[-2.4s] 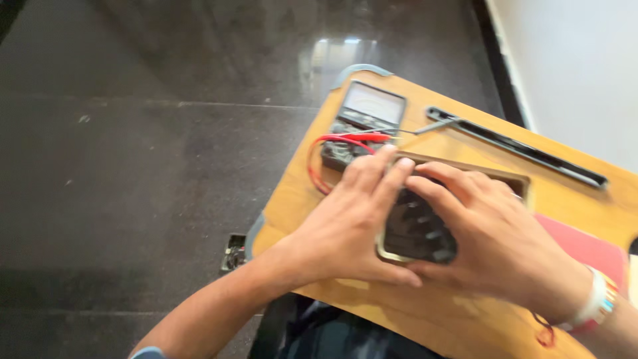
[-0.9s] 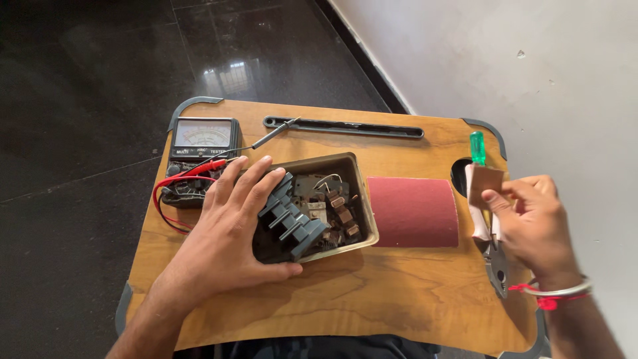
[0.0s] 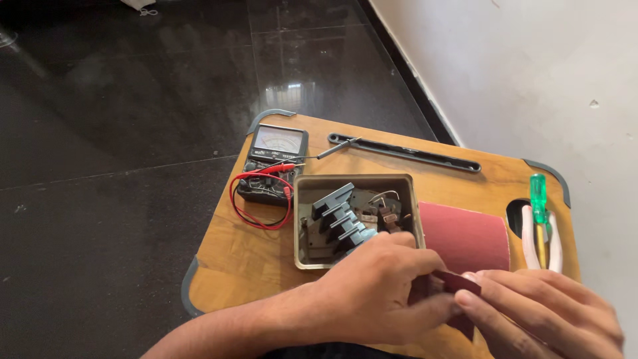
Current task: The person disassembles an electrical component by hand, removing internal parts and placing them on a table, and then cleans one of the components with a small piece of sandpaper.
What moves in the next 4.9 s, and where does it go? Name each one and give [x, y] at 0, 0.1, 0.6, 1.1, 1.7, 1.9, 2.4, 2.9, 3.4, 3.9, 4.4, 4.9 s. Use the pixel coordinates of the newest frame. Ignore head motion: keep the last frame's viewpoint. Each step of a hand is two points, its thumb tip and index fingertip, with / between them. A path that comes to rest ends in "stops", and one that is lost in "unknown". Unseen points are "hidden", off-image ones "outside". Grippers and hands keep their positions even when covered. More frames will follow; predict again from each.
beige rectangular tray: [357, 221] [357, 221] [357, 221] [357, 221] [357, 221] [357, 221] [357, 221] [357, 221] [357, 221] [357, 221] [367, 219] [371, 236]
analog multimeter with leads: [272, 163] [272, 163] [272, 163] [272, 163] [272, 163] [275, 164] [259, 167] [271, 173] stops
small piece of sandpaper: [451, 291] [427, 255] [296, 86] [291, 91] [278, 117] [276, 143] [267, 145] [302, 115] [299, 119] stops
large red sandpaper sheet: [464, 237] [464, 237] [464, 237] [464, 237] [464, 237] [464, 237] [464, 237] [464, 237] [464, 237] [501, 206] [522, 192] [536, 188]
pink-handled pliers: [542, 251] [542, 251] [544, 271] [544, 238] [486, 142] [357, 109] [296, 130] [326, 138] stops
green-handled screwdriver: [539, 217] [539, 217] [542, 224] [522, 201] [440, 114] [318, 104] [274, 132] [270, 131] [263, 129] stops
left hand: [460, 310]/[432, 291] [425, 269]/[419, 256] [288, 83]/[289, 85] [286, 87]/[293, 83] [303, 123]/[270, 120] [312, 163]/[257, 128] [302, 167]/[265, 131] [301, 113]/[301, 114] [325, 135]/[316, 116] [371, 183]/[362, 149] [374, 261]/[381, 176] [402, 200]/[373, 189]
right hand: [466, 306]/[467, 293] [485, 276]/[490, 259] [523, 265]/[563, 252] [536, 257]/[560, 240] [469, 139]/[456, 109] [355, 128]/[336, 105] [297, 141]/[292, 122] [345, 146]/[333, 120] [466, 245]/[460, 194] [482, 227]/[498, 194] [506, 208]/[551, 167] [407, 273]/[422, 218]

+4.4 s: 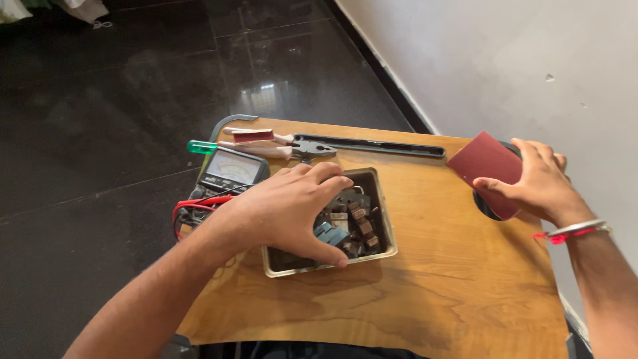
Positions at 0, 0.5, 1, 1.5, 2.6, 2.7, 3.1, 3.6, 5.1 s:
beige rectangular tray: [329, 223] [335, 240] [333, 239] [336, 235] [333, 239] stops
pink-handled pliers: [282, 146] [282, 146] [282, 146] [282, 146] [294, 142] [298, 142] [294, 144] [277, 142] [277, 142]
black ribbed plastic housing: [327, 233] [327, 233] [352, 231] [415, 143] [360, 128] [358, 131] stops
flat metal base plate: hidden hidden [300, 257] [300, 257] [300, 257] [300, 257] [300, 257] [300, 257] [471, 214]
left hand: [339, 266]/[340, 177] [359, 201]/[334, 191] [321, 274]/[309, 178] [342, 286]/[312, 190] [308, 159]/[304, 136] [311, 159]/[312, 140] [311, 163]/[311, 141] [337, 241]/[331, 232] [327, 253]/[320, 212]
right hand: [474, 190]/[513, 144] [374, 274]/[381, 216] [363, 270]/[363, 215] [416, 160]/[419, 143] [368, 146]/[379, 122] [363, 149]/[377, 125] [366, 167]/[368, 129] [376, 158]/[372, 122] [488, 220]/[491, 220]

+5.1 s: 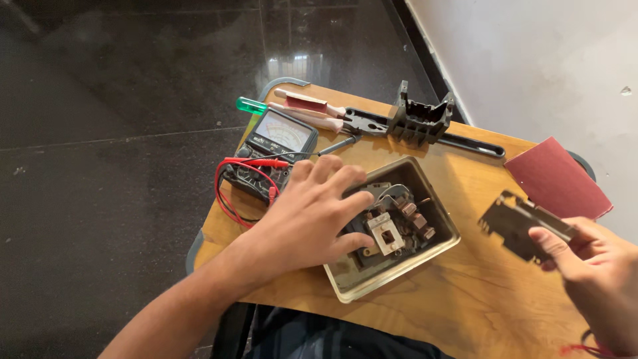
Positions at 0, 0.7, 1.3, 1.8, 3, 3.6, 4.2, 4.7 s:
flat metal base plate: [523, 227] [504, 261] [493, 265] stops
dark bar with copper contacts: [414, 217] [414, 217] [461, 198] [467, 200] [465, 203] hidden hidden hidden
white square coil bobbin: [385, 234] [387, 233] [368, 193] [375, 217] [368, 220] stops
grey ribbed cover with holes: [381, 194] [381, 194] [381, 194] [381, 194] [428, 167] [410, 207] [396, 216] [396, 216]
left hand: [370, 244]/[368, 201] [383, 254]/[362, 203] [369, 220]/[344, 174] [375, 239]/[357, 188] [367, 243]/[348, 196] [339, 239]/[333, 191] [360, 303]/[352, 197] [367, 309]/[356, 208]
right hand: [538, 236]/[540, 237] [474, 249]/[480, 236] [464, 214]/[464, 204] [470, 208]/[476, 200] [455, 170]/[447, 164] [423, 221]/[433, 224] [417, 206]/[442, 192] [421, 201]/[424, 200]

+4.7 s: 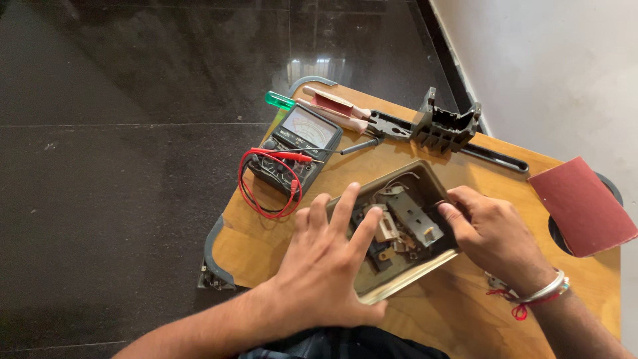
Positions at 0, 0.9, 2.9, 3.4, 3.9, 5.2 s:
beige rectangular tray: [394, 231] [303, 267] hidden hidden [307, 187] [307, 187]
analog multimeter with leads: [296, 150] [296, 150] [266, 204] [281, 193] [277, 236] hidden
white square coil bobbin: [385, 224] [385, 224] [385, 224] [385, 224] [385, 224] [351, 194]
left hand: [380, 308]/[377, 206] [263, 344]/[277, 235] [253, 185]/[249, 184] [280, 183]/[251, 193] [269, 162]/[260, 152] [336, 200]/[350, 190]
right hand: [442, 205]/[445, 205] [308, 199]/[223, 160] unknown

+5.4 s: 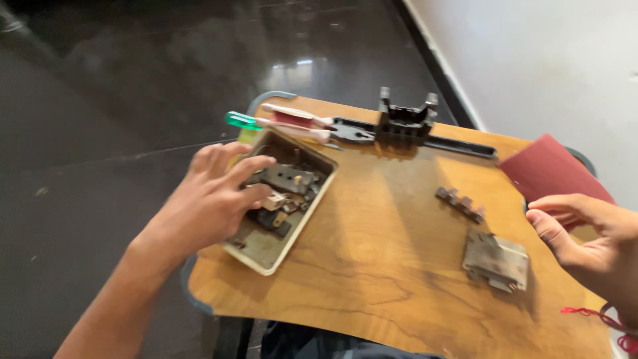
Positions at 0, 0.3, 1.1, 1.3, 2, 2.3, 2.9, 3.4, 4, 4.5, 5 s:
small piece of sandpaper: [293, 118] [293, 118] [293, 118] [293, 118] [236, 111] [288, 141] [427, 212] [444, 210] [432, 201] [430, 202] [434, 211]
large red sandpaper sheet: [553, 177] [553, 177] [499, 155] [498, 157] [504, 160] stops
white square coil bobbin: [272, 200] [259, 198] [356, 201] [356, 200] [342, 201] stops
left hand: [249, 207]/[266, 198] [246, 214]/[250, 196] [347, 221]/[352, 202] [346, 223]/[352, 202] [346, 238]/[352, 213] [352, 209]/[340, 196] [410, 221]/[407, 203] [417, 210]/[406, 196] [415, 208]/[416, 197] [413, 209]/[414, 204] [410, 207]/[410, 195]
right hand: [531, 214]/[532, 206] [552, 192]/[565, 180] [499, 187]/[535, 139] [493, 173]/[528, 125] [261, 106]/[265, 111] [337, 142]/[336, 135] [430, 192]/[408, 205] [428, 202]/[419, 199] [442, 190]/[423, 198] [431, 196]/[421, 202] [445, 212]/[431, 200]

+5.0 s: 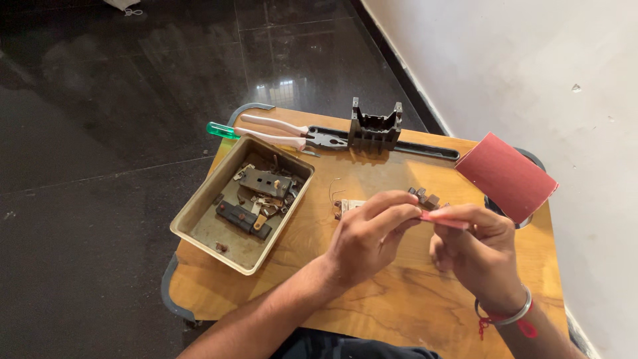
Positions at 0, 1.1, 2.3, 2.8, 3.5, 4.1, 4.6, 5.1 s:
small piece of sandpaper: [439, 219] [470, 204] [452, 221] [414, 220] [402, 221] [423, 207] hidden hidden
white square coil bobbin: [350, 208] [390, 207] [366, 209] [389, 222] [396, 211] [402, 220] [402, 211] [402, 207]
left hand: [414, 219]/[415, 207] [383, 226]/[376, 195] [347, 197]/[391, 190] [381, 203]/[408, 214] [377, 206]/[389, 203] [410, 238]/[418, 215] [387, 219]/[400, 222] [395, 223]/[406, 221]
right hand: [448, 225]/[435, 213] [474, 209]/[464, 203] [462, 225]/[455, 219] [418, 230]/[427, 223] [397, 230]/[413, 213] [419, 218]/[435, 199] [406, 229]/[403, 214] [409, 225]/[406, 209]

